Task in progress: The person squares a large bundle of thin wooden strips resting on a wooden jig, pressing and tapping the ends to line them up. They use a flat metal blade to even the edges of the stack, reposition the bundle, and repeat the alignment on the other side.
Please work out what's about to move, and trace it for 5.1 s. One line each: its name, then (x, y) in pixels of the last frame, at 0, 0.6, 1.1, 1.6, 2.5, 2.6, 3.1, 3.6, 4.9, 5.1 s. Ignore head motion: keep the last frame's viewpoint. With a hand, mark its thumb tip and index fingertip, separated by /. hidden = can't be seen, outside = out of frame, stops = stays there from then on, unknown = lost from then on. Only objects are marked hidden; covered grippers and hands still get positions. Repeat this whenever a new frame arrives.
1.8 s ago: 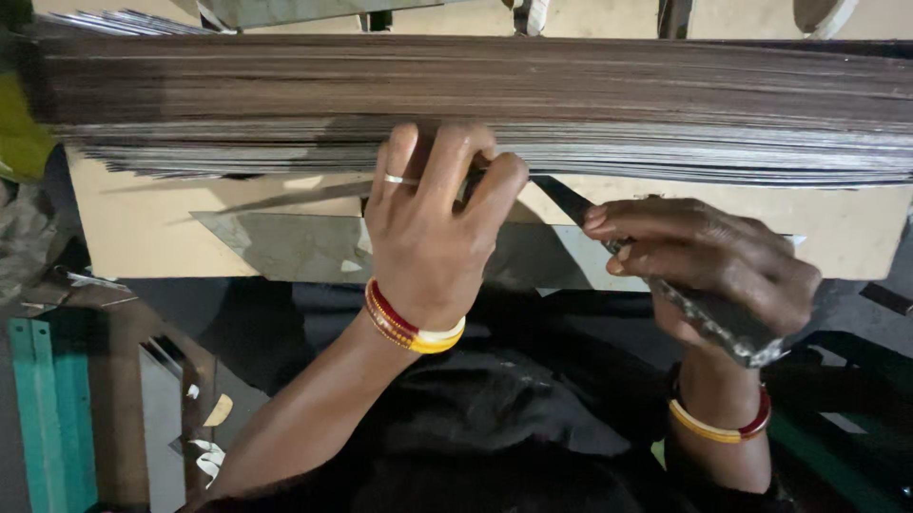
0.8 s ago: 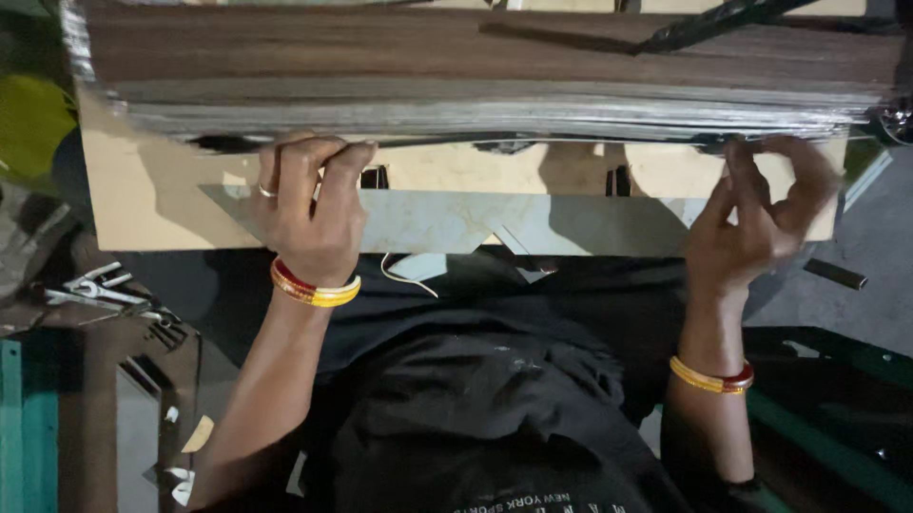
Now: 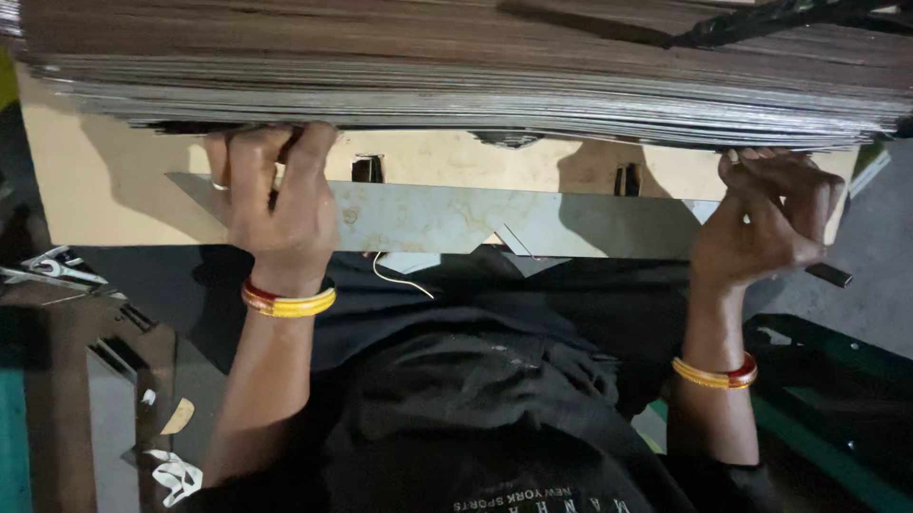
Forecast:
thin grey notched metal strip: (496, 215) (496, 215) (486, 213) (484, 200) (427, 133) (438, 129) (491, 124) (488, 126) (487, 130) hidden
left hand: (318, 133)/(334, 124) (377, 168)/(381, 135) (472, 256)/(465, 179) (443, 208)/(468, 190) (64, 106)/(60, 95) (64, 115)/(60, 99) (227, 137)/(201, 124) (343, 128)/(330, 124) (250, 134)/(257, 131) (383, 204)/(374, 163)
right hand: (733, 156)/(723, 170) (703, 159)/(693, 165) (516, 238)/(542, 184) (542, 217)/(569, 201) (539, 165)/(544, 149) (551, 160)/(557, 145) (572, 127)/(583, 145) (553, 120)/(566, 145) (655, 149)/(642, 149) (558, 218)/(575, 169)

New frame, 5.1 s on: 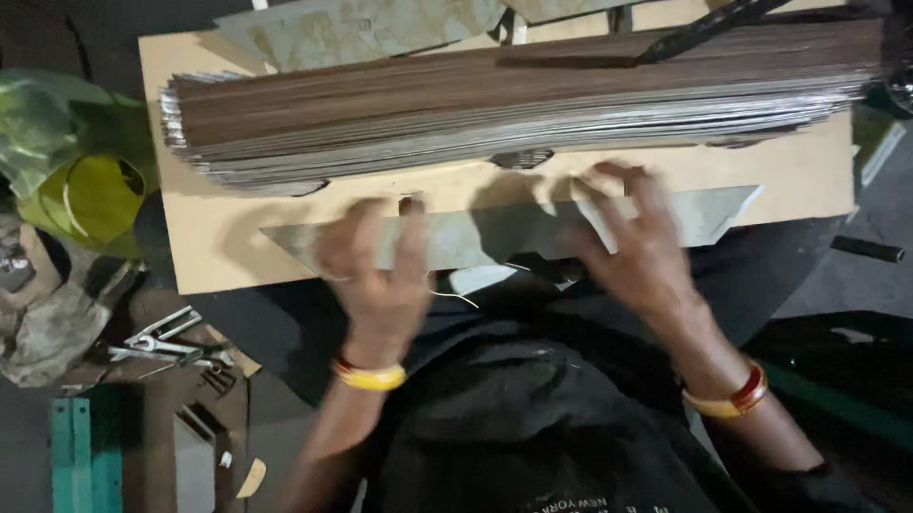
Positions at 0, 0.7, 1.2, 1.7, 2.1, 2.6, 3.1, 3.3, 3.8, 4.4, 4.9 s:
thin grey notched metal strip: (514, 232) (500, 235) (502, 215) (513, 181) (503, 166) (509, 183) (525, 163) stops
left hand: (431, 229)/(422, 194) (465, 251)/(479, 217) (489, 227)/(503, 200) (527, 175)/(537, 157) (483, 160)/(481, 158) (499, 184)/(504, 187) (521, 158)/(521, 159) (511, 158)/(510, 154) (470, 168)/(474, 158) (386, 171)/(389, 177) (384, 169)/(382, 185)
right hand: (582, 224)/(589, 179) (575, 246)/(575, 211) (807, 152)/(802, 155) (845, 133)/(839, 135) (788, 141)/(781, 140) (805, 130)/(804, 146) (855, 135)/(847, 130) (832, 137)/(823, 131) (803, 141)/(796, 143) (773, 137)/(766, 146) (769, 144)/(762, 149)

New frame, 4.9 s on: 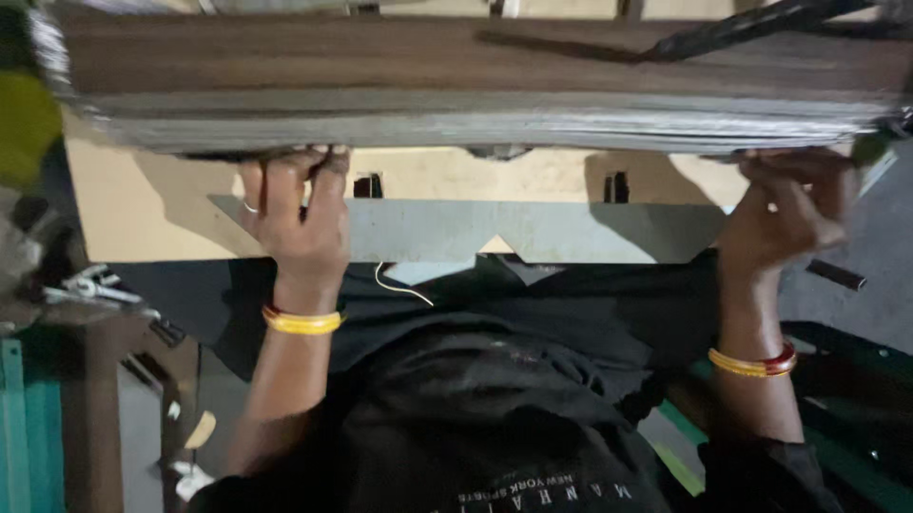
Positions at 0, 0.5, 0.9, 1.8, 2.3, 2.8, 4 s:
thin grey notched metal strip: (496, 224) (518, 210) (483, 213) (485, 170) (506, 149) (506, 153) (488, 139)
left hand: (341, 142)/(338, 161) (466, 270)/(457, 190) (346, 207)/(356, 191) (108, 133)/(104, 139) (138, 156)/(148, 159) (383, 165)/(378, 151) (275, 147)/(272, 160)
right hand: (762, 157)/(753, 162) (538, 248)/(572, 184) (579, 232)/(591, 231) (611, 211)/(617, 222) (577, 164)/(597, 163) (587, 138)/(596, 165) (632, 151)/(626, 167)

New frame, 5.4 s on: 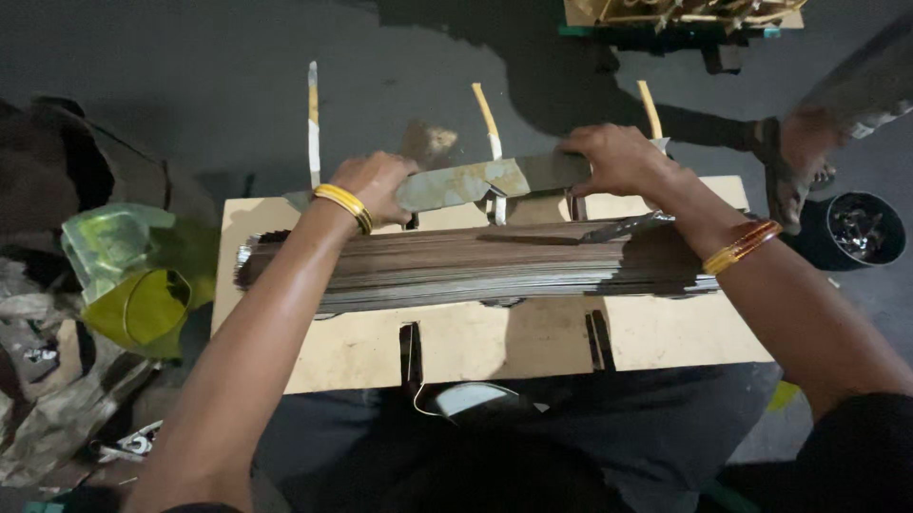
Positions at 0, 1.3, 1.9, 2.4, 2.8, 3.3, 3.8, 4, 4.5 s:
small bunch of grey notched metal strips: (499, 177) (496, 174) (495, 122) (522, 375) (509, 364) stops
thin grey notched metal strip: hidden hidden hidden hidden hidden hidden (509, 365) (514, 361) (532, 320)
left hand: (414, 221)/(423, 170) (423, 219)/(422, 153) (376, 168)/(365, 87) (424, 412)/(432, 361) (501, 411)/(483, 340) (509, 401)/(496, 336) (458, 378)/(471, 369) (458, 381)/(469, 364) (485, 327)/(494, 310)
right hand: (559, 204)/(549, 146) (580, 197)/(558, 143) (643, 157)/(645, 77) (625, 406)/(611, 355) (539, 393)/(553, 337) (536, 387)/(546, 340) (597, 380)/(590, 362) (711, 349)/(694, 342) (740, 297)/(745, 304)

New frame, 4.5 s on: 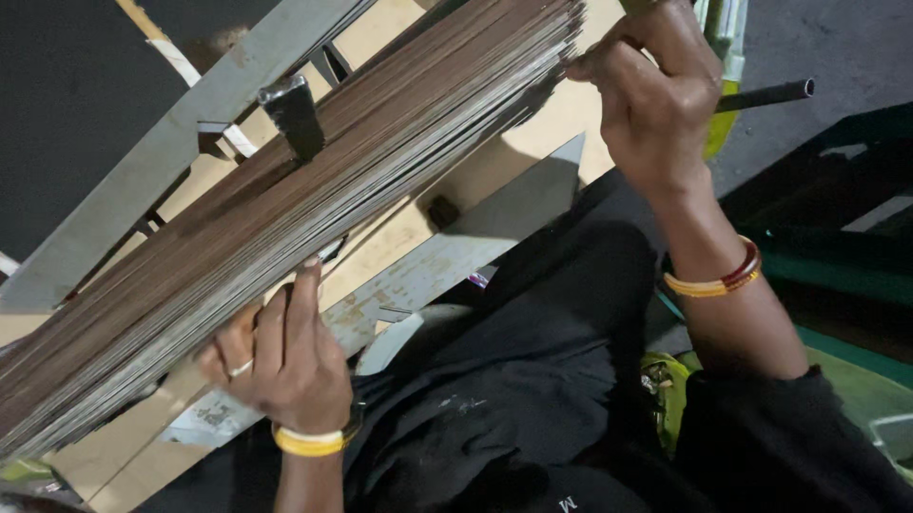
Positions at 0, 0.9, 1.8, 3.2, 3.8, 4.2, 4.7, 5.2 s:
thin grey notched metal strip: (342, 254) (337, 244) (304, 260) (313, 247) (327, 242) (329, 241) (334, 235) (326, 217)
left hand: (312, 284)/(308, 262) (289, 268)/(289, 276) (287, 256)/(277, 259) (280, 284)/(263, 275) (253, 330)/(245, 316) (229, 325)/(218, 320) (226, 322)/(220, 314) (295, 309)/(248, 286)
right hand: (580, 59)/(587, 66) (591, 94)/(575, 77) outside (413, 56)/outside (502, 129)/(499, 141) (504, 125)/(505, 135) (497, 134)/(488, 146) (490, 140)/(468, 136)

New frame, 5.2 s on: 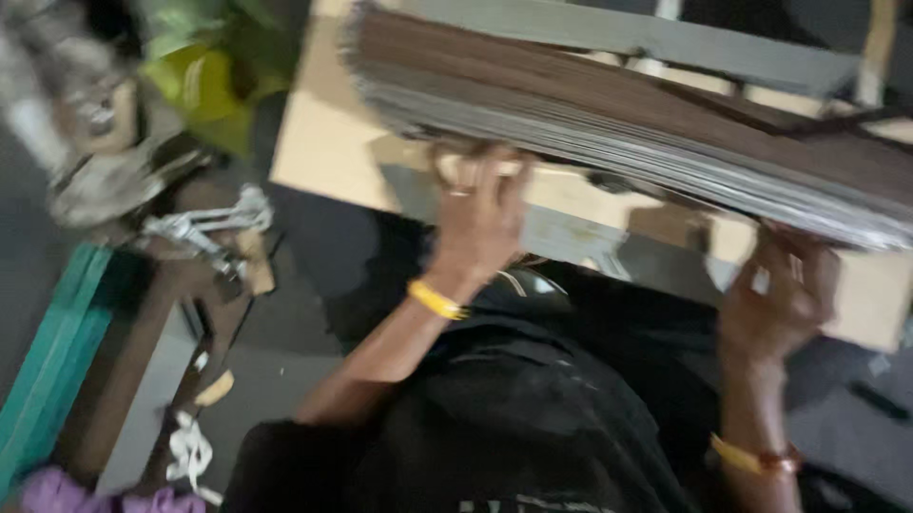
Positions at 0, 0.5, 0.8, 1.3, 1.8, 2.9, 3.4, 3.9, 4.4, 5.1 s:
thin grey notched metal strip: hidden hidden hidden (594, 251) (617, 246) (575, 215) (580, 188) (589, 179) (609, 186) (604, 185)
left hand: (519, 203)/(527, 159) (537, 207)/(542, 162) (515, 203)/(532, 170) (572, 280)/(586, 222) (581, 258)/(607, 221) (369, 144)/(372, 139) (348, 116)/(363, 103) (350, 116)/(358, 110) (432, 166)/(425, 138) (468, 149)/(460, 140)
right hand: (770, 246)/(765, 230) (791, 255)/(775, 237) (750, 248)/(762, 227) (609, 277)/(635, 242) (614, 278)/(651, 242) (629, 244)/(634, 243) (624, 221)/(631, 213) (635, 208)/(644, 194) (659, 195)/(668, 210) (684, 205)/(687, 211)

